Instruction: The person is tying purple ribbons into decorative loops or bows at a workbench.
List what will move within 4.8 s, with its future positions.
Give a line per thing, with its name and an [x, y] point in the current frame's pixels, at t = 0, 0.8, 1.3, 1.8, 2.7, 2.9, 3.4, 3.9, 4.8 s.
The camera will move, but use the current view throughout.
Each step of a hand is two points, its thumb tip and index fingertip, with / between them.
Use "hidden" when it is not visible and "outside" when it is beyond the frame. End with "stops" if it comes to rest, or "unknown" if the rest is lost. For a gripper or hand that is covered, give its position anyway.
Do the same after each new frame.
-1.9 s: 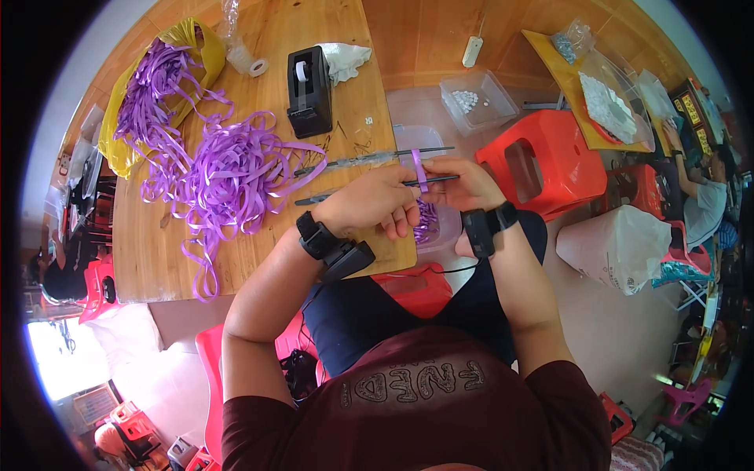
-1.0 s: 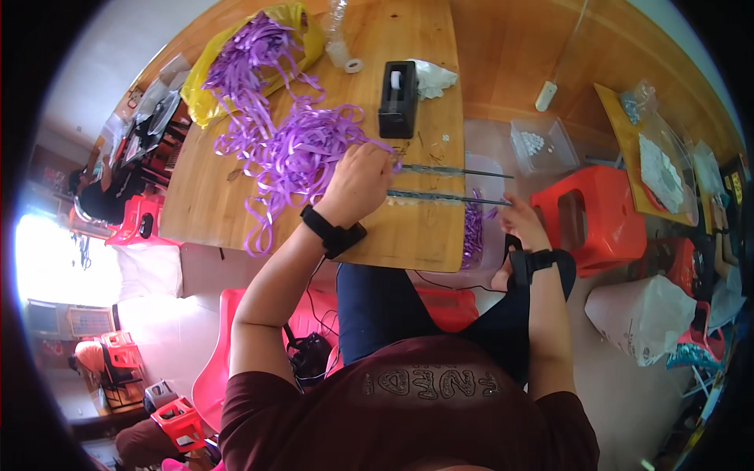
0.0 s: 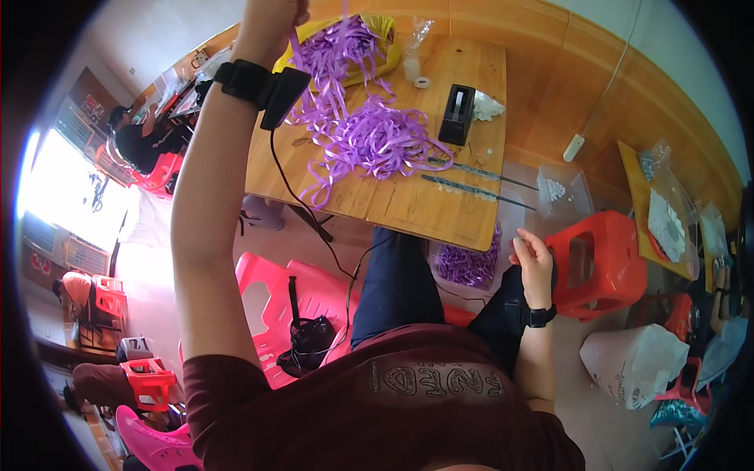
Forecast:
purple ribbon: [343, 14] [516, 206] [524, 236] [523, 223] [526, 189] [518, 187] [509, 191] [497, 234] [489, 250]
left hand: outside [430, 166]/[435, 176] [516, 254]/[522, 229] [502, 219]/[504, 232] [504, 226]/[508, 220] [504, 206]/[507, 202] [501, 191]/[516, 184] [498, 193]/[509, 180] [481, 279]/[479, 281]
right hand: [516, 241]/[516, 231] [557, 237]/[553, 225] [530, 238]/[526, 220] [540, 232]/[537, 219] [531, 186]/[522, 177] [521, 182]/[511, 174] [503, 194]/[497, 188] [478, 283]/[476, 287] [462, 309]/[456, 315]

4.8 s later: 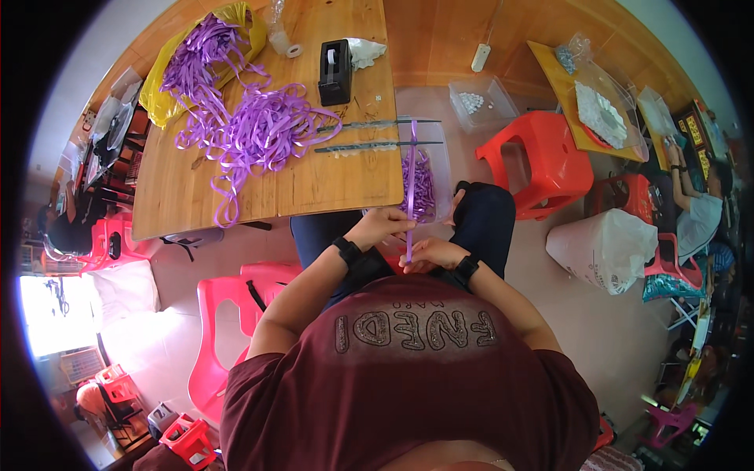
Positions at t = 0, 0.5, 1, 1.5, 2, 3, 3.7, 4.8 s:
purple ribbon: [411, 192] [414, 192] [415, 191] [419, 194] [421, 177] [412, 141] [414, 140] [417, 161]
left hand: [412, 224]/[412, 225] [416, 243]/[409, 246] [425, 240]/[420, 253] [429, 259]/[427, 265] [418, 262]/[434, 247] [406, 125]/[406, 125] [411, 126]/[410, 121] [408, 122]/[411, 119]
right hand: [406, 257]/[402, 263] [413, 166]/[406, 168] [410, 153]/[403, 161] [410, 162]/[407, 171] [433, 193]/[415, 183] [407, 136]/[408, 147] [407, 155]/[415, 143] [421, 208]/[414, 206]

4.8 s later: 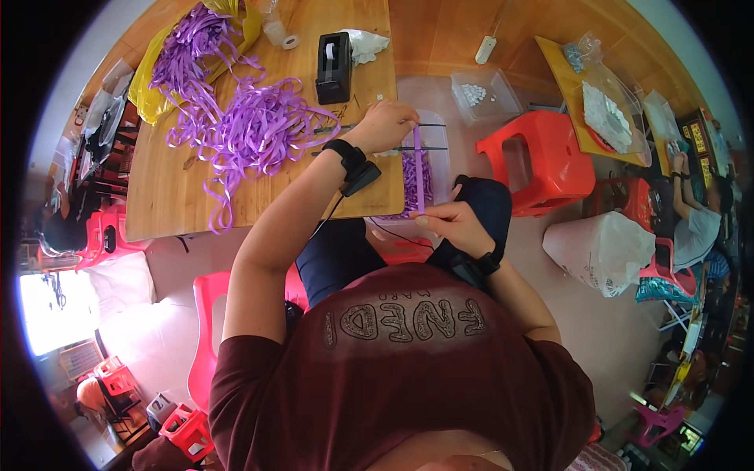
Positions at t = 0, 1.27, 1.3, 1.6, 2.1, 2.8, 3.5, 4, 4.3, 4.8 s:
purple ribbon: [419, 167] [418, 138] [415, 138] [416, 139] [414, 137] hidden hidden [417, 139] stops
small piece of clear tape: hidden hidden hidden hidden hidden [334, 61] [342, 100] [418, 127] [418, 134] hidden
left hand: [411, 124]/[413, 120] [413, 125]/[415, 123] [413, 124]/[413, 123] [410, 126]/[411, 124] [414, 145]/[412, 159] [423, 144]/[412, 170] [419, 154]/[423, 162] [418, 150]/[415, 162] stops
right hand: [422, 218]/[414, 214] [428, 130]/[420, 123] [425, 135]/[415, 125] [412, 154]/[405, 153] [418, 153]/[412, 163] [334, 64]/[343, 70] [340, 95]/[347, 101] [424, 129]/[431, 130] [419, 136]/[430, 131] [424, 138]/[424, 132]

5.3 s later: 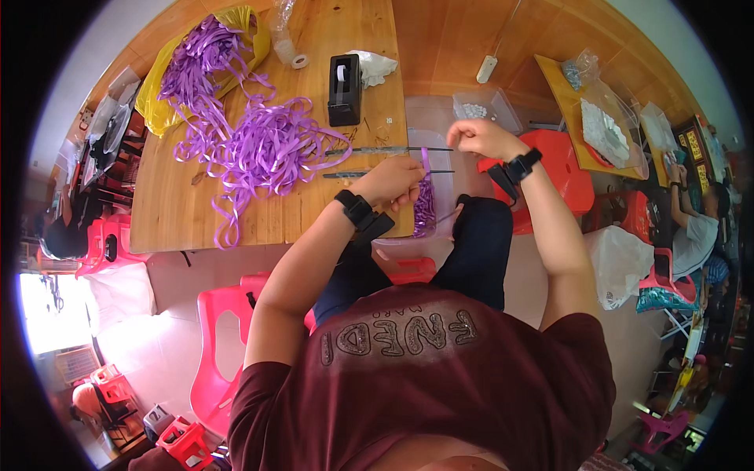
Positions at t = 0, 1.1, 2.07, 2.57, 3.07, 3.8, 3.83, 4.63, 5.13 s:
purple ribbon: hidden hidden hidden hidden hidden hidden hidden [376, 217] [428, 189]
tangled pile of purple ribbons: [269, 146] [269, 146] [269, 146] [269, 146] [269, 146] [269, 146] [269, 146] [275, 152] [225, 121]
left hand: [424, 173]/[424, 184] [422, 173]/[419, 185] [424, 172]/[422, 184] [420, 172]/[419, 185] [418, 172]/[418, 183] [322, 171]/[317, 154] [324, 177]/[322, 163] [277, 156]/[271, 141] [188, 87]/[181, 75]
right hand: [460, 152]/[448, 150] [439, 145]/[419, 156] [431, 154]/[436, 161] [433, 156]/[419, 159] [425, 156]/[408, 158] [447, 173]/[447, 167] [446, 175]/[446, 168] [374, 191]/[368, 197] [469, 177]/[455, 171]

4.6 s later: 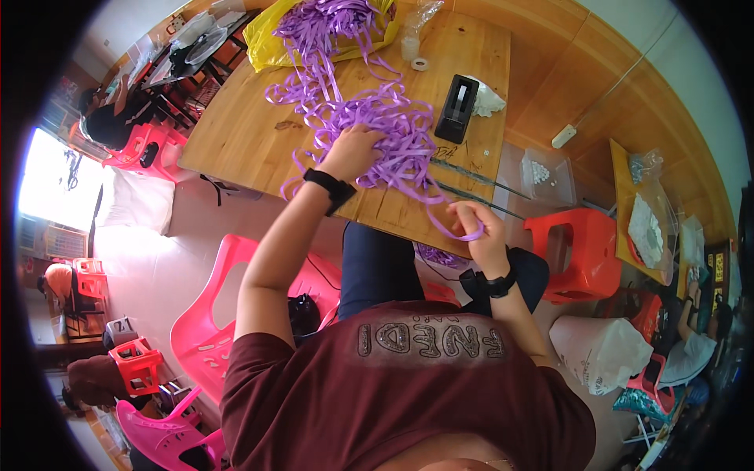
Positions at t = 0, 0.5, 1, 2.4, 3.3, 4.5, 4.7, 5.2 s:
purple ribbon: [454, 232] [510, 225] [550, 257] [575, 291] [555, 254] [528, 215] [523, 201] [506, 214]
tangled pile of purple ribbons: [377, 135] [353, 86] [369, 110] stops
left hand: [380, 139]/[379, 124] [333, 35]/[328, 21] [396, 140]/[398, 133] [317, 117]/[311, 106] [511, 284]/[512, 282] [515, 247]/[520, 230] [509, 239]/[513, 230] [495, 207]/[510, 191]
right hand: [462, 209]/[452, 212] [548, 228]/[536, 219] [619, 286]/[612, 260] [610, 278]/[597, 259] [563, 223]/[559, 211] [535, 211]/[531, 201] [528, 195]/[523, 186] [493, 204]/[486, 203]

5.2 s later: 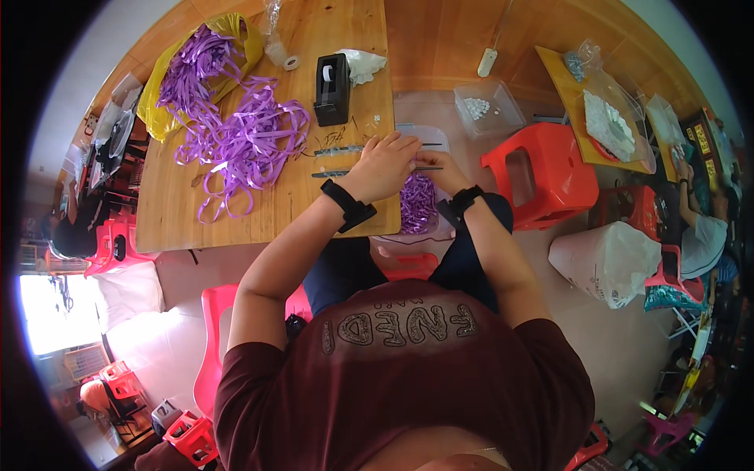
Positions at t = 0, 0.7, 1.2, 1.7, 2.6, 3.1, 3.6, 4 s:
purple ribbon: [425, 169] [415, 192] [414, 207] [413, 211] [420, 225] [420, 132] [414, 146] [416, 158]
left hand: [407, 168]/[418, 144] [423, 256]/[428, 240] [416, 235]/[416, 233] [415, 242]/[409, 247] [419, 316]/[425, 305] [386, 155]/[392, 110] [408, 145]/[407, 139] [410, 146]/[410, 144]
right hand: [413, 163]/[407, 165] [414, 254]/[415, 259] [408, 269]/[409, 275] [415, 190]/[407, 192] [422, 183]/[420, 187] [425, 117]/[413, 109] [416, 138]/[415, 142] [417, 176]/[415, 180]

